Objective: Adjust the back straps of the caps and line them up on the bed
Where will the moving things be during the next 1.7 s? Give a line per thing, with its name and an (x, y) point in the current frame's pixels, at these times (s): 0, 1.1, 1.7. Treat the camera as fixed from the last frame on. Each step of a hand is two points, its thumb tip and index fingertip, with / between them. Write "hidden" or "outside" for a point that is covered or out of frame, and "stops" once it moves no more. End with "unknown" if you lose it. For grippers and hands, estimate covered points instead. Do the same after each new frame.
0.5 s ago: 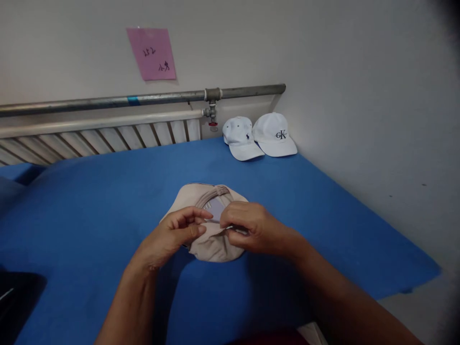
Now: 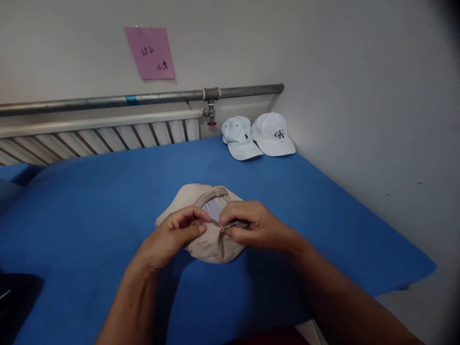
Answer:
beige baseball cap: (207, 223) (209, 226) (223, 252)
left hand: (207, 225)/(207, 221) (214, 235)/(214, 224) (191, 240)/(199, 245)
right hand: (229, 228)/(222, 232) (226, 222)/(223, 219) (257, 234)/(249, 229)

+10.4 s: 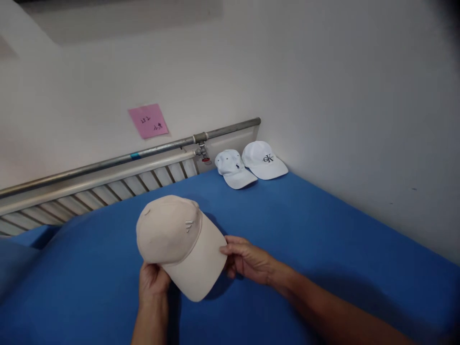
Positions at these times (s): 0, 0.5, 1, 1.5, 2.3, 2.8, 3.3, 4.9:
beige baseball cap: (180, 244) (181, 237) (201, 182) (206, 180) stops
left hand: (159, 246)/(156, 231) (154, 246)/(152, 236) (176, 238)/(185, 232) (179, 237)/(187, 231) (181, 234)/(188, 230) (150, 263)/(153, 262) outside (165, 233)/(165, 226)
right hand: (219, 249)/(219, 247) (219, 249)/(221, 245) (216, 198)/(222, 199) (219, 187)/(216, 189) (218, 196)/(217, 200) (211, 231)/(209, 231) (211, 236)/(210, 236) unknown

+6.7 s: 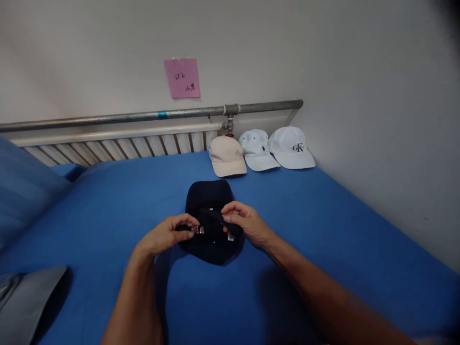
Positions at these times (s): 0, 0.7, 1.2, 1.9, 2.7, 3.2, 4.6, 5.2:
left hand: (195, 235)/(201, 226) (194, 219)/(196, 214) (198, 218)/(199, 210) (205, 218)/(205, 215) (208, 220)/(207, 219) (211, 221)/(209, 219) (216, 230)/(214, 225) (211, 225)/(213, 225)
right hand: (224, 218)/(223, 214) (234, 218)/(230, 215) (242, 190)/(233, 197) (219, 219)/(218, 223) (218, 223)/(219, 227) (220, 225)/(216, 225) (223, 233)/(221, 226) (221, 232)/(222, 225)

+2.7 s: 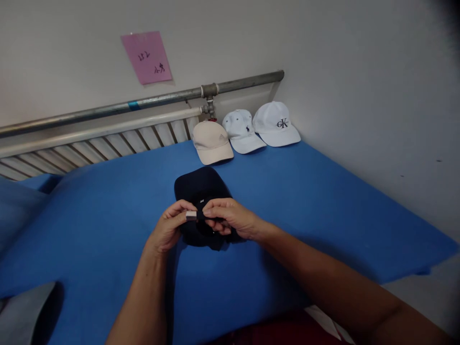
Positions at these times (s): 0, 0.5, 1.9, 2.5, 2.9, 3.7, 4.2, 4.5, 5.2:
left hand: (193, 211)/(193, 210) (196, 212)/(195, 209) (203, 220)/(201, 215) (196, 216)/(199, 216) (198, 221)/(191, 228) (196, 225)/(191, 231) (199, 218)/(197, 223) (195, 228)/(200, 222) (198, 219)/(199, 209)
right hand: (203, 213)/(205, 216) (206, 214)/(203, 215) (208, 222)/(207, 215) (207, 222)/(208, 214) (205, 223)/(208, 222) (203, 226)/(208, 232) (200, 230)/(202, 224) (203, 222)/(206, 220) (205, 213)/(209, 210)

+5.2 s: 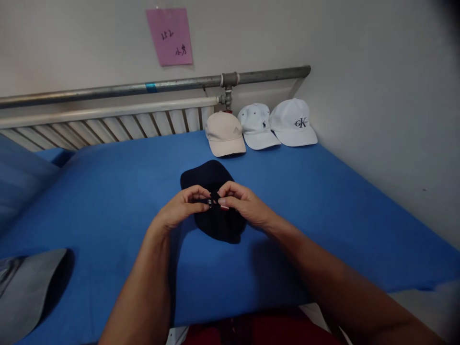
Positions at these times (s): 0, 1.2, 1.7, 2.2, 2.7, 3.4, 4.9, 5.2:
left hand: (209, 206)/(211, 197) (212, 201)/(206, 193) (212, 202)/(206, 194) (215, 204)/(210, 198) (211, 205)/(206, 197) (213, 208)/(210, 202) (212, 209)/(215, 203) (216, 208)/(222, 203)
right hand: (219, 201)/(222, 199) (223, 203)/(226, 208) (220, 206)/(218, 208) (220, 205)/(220, 209) (221, 206)/(219, 200) (218, 212)/(214, 205) (226, 212)/(223, 213) (224, 211)/(221, 210)

